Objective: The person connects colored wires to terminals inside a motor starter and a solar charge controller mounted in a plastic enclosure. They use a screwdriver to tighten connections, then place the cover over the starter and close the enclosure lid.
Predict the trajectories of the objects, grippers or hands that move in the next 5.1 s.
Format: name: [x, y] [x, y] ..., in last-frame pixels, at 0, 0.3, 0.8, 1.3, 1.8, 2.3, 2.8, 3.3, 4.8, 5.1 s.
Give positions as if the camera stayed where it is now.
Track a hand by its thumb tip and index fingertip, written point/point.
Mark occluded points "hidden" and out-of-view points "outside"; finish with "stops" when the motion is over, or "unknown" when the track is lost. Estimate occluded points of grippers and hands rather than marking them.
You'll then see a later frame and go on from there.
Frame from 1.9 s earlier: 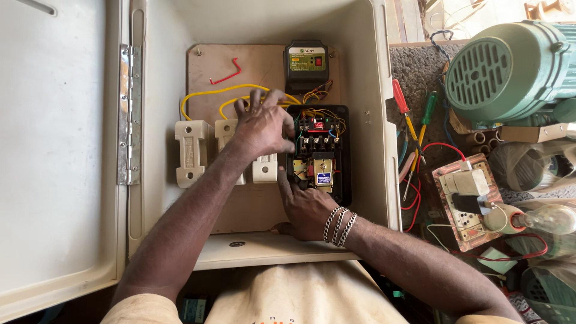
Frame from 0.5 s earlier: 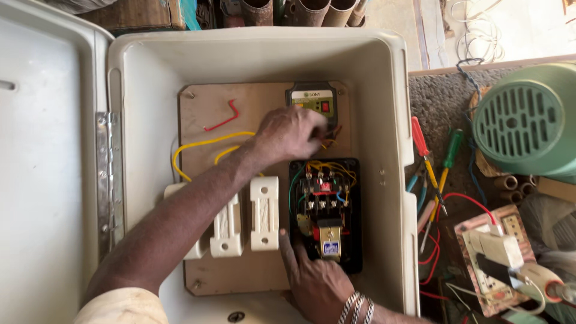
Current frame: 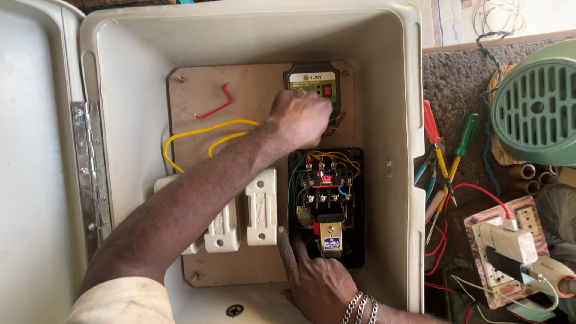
left hand: [309, 127]/[307, 119] [310, 126]/[312, 114] [312, 113]/[304, 120] [317, 109]/[311, 120] [328, 136]/[327, 123] [323, 126]/[333, 116] [345, 137]/[354, 141] [334, 176]/[334, 177] [184, 278]/[193, 235] [200, 294]/[204, 251]
right hand: [284, 300]/[287, 229] [282, 293]/[289, 223] [275, 288]/[291, 219] [267, 293]/[291, 215] [257, 235]/[289, 173] [282, 287]/[283, 225] [440, 277]/[442, 263] [487, 285]/[487, 276] [472, 297]/[497, 295] [482, 303]/[524, 302]

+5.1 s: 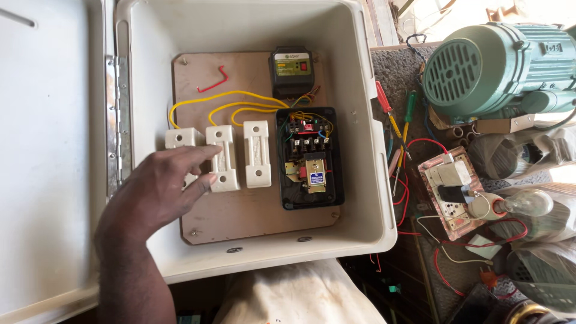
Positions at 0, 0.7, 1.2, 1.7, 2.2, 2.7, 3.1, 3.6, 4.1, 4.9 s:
dark blue-grey motor starter cover: hidden [372, 170] [315, 158] [305, 155] [307, 158] [324, 158] [324, 158] [324, 158] [316, 157] [318, 156]
red-handled screwdriver with yellow shaft: [391, 116] [391, 116] [391, 116] [391, 116] [391, 116] [391, 116] [384, 107] [412, 166] [374, 219] [375, 220]
left hand: [214, 179]/[216, 148] [222, 226]/[232, 192] [221, 238]/[220, 216] [223, 233]/[220, 214] [230, 228]/[226, 205] [299, 227]/[316, 168] [308, 212]/[301, 132] [311, 226]/[286, 161] [297, 219]/[294, 161] [299, 217]/[298, 162]
right hand: [439, 211]/[468, 202] [344, 205]/[415, 152] [291, 177]/[331, 136] [281, 174]/[317, 137] [277, 180]/[317, 141] [449, 158]/[450, 149] [381, 109]/[392, 97] [406, 169]/[400, 139] [355, 215]/[336, 175] [355, 214]/[342, 180]

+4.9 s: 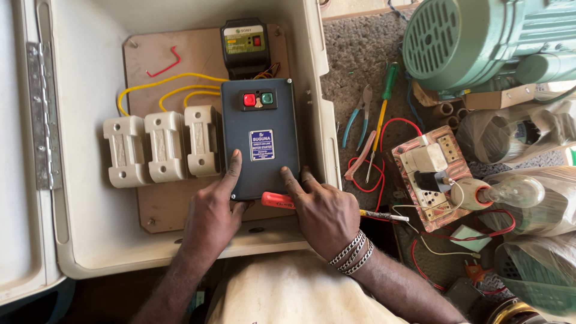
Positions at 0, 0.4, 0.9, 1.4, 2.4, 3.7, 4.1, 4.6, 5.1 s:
red-handled screwdriver with yellow shaft: [326, 208] [328, 204] [340, 191] [336, 197] [314, 143] [318, 50] [311, 50] [305, 55] [302, 54]
left hand: [246, 205]/[235, 146] [246, 204]/[236, 146] [259, 120]/[246, 75] [261, 125]/[245, 79] [274, 138]/[280, 73] [290, 129]/[301, 80] [290, 129]/[301, 78] [289, 129]/[299, 79] [289, 128]/[296, 75]
right hand: [302, 201]/[287, 165] [307, 199]/[286, 165] [295, 200]/[287, 157] [302, 194]/[286, 157] [296, 165]/[282, 124] [303, 48]/outside [300, 46]/outside [296, 53]/outside [287, 62]/outside

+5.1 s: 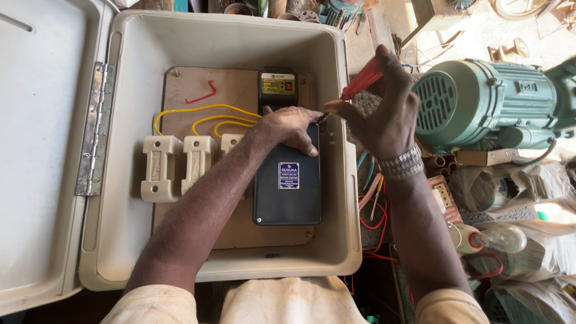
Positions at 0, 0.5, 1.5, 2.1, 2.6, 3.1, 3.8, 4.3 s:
red-handled screwdriver with yellow shaft: [346, 95] [341, 102] [347, 98] [344, 100] [346, 92] [340, 87] [333, 87] [331, 95]
left hand: [311, 158]/[318, 114] [310, 158]/[317, 114] [315, 158]/[310, 128] stops
right hand: [333, 101]/[388, 54] [344, 96]/[379, 68] [348, 92]/[382, 66] [337, 90]/[362, 61] [350, 73]/[358, 55] [339, 71]/[324, 81] [364, 39]/[346, 62] [355, 50]/[352, 74]

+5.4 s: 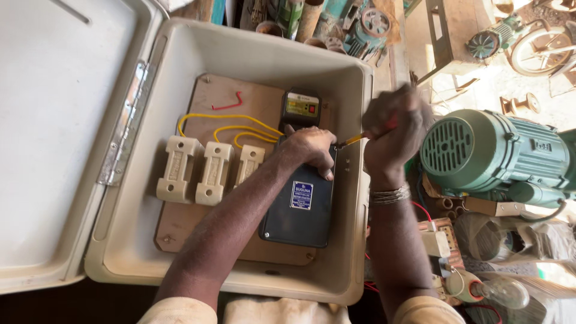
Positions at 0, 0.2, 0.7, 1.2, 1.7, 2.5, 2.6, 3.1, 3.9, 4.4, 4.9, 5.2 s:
red-handled screwdriver with yellow shaft: [367, 134] [377, 137] [383, 134] [387, 133] [389, 131] [379, 134] [377, 131] [378, 128] [387, 135] [284, 236] [288, 232] [288, 229]
left hand: [329, 181]/[330, 152] [328, 182]/[331, 153] [331, 185]/[342, 149] [330, 185]/[344, 155] [332, 182]/[342, 148] [333, 182]/[341, 158] [334, 184]/[345, 157] [330, 177]/[339, 155] [348, 159]/[367, 125] [285, 235]/[289, 222] [282, 227]/[297, 222] [279, 228]/[300, 218]
right hand: [421, 99]/[392, 120] [412, 118]/[395, 137] [414, 99]/[395, 119] [416, 86]/[395, 110] [453, 88]/[426, 103] [418, 107]/[401, 129] [424, 82]/[402, 116] [421, 77]/[409, 104] [467, 75]/[428, 98] [310, 196]/[299, 200] [293, 198]/[298, 188] [293, 203]/[304, 182]

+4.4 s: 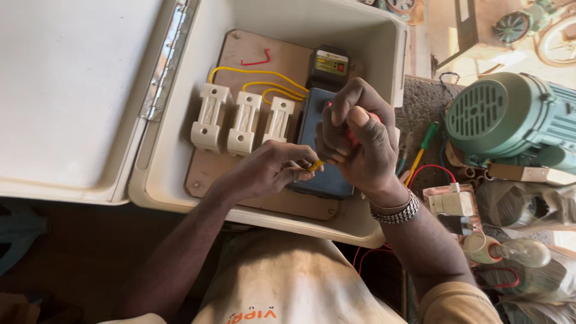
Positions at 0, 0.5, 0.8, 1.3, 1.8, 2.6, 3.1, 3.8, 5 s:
red-handled screwdriver with yellow shaft: [331, 156] [333, 155] [333, 153] [324, 155] [318, 156] [321, 171] [315, 175] [315, 182] [323, 186]
left hand: [313, 176]/[318, 164] [310, 171]/[326, 165] [306, 173]/[329, 161] [304, 175]/[327, 162] [297, 172]/[328, 161] [310, 180]/[327, 169] [318, 185]/[323, 178] [319, 191]/[327, 189] [310, 195]/[322, 190]
right hand: [366, 110]/[345, 125] [343, 117]/[343, 114] [342, 123]/[351, 107] [329, 138]/[345, 120] [319, 148]/[328, 120] [349, 175]/[371, 153] [342, 193]/[364, 168] [359, 198]/[357, 165] [352, 200]/[357, 170]

